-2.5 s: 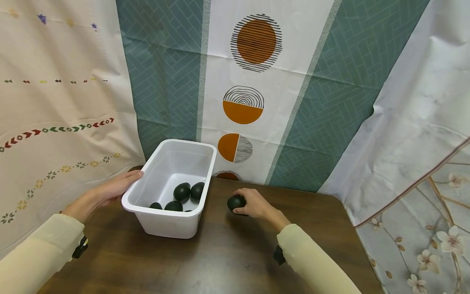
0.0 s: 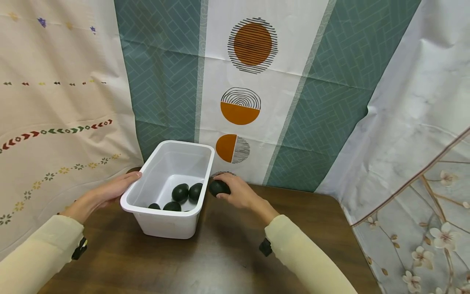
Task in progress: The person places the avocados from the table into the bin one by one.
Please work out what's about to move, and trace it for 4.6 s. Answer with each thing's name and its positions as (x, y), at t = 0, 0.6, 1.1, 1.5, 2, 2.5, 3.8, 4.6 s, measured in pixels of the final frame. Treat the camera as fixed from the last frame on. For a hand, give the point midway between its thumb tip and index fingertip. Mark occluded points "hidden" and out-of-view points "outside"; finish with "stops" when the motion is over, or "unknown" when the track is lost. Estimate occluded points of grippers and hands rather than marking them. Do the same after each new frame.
dark green avocado: (220, 189) (215, 179) (202, 178) (192, 181) (184, 182) (186, 170) (185, 170) (188, 200)
right hand: (212, 188) (208, 177) (194, 178) (185, 181) (176, 182) (182, 168) (196, 160) (205, 166)

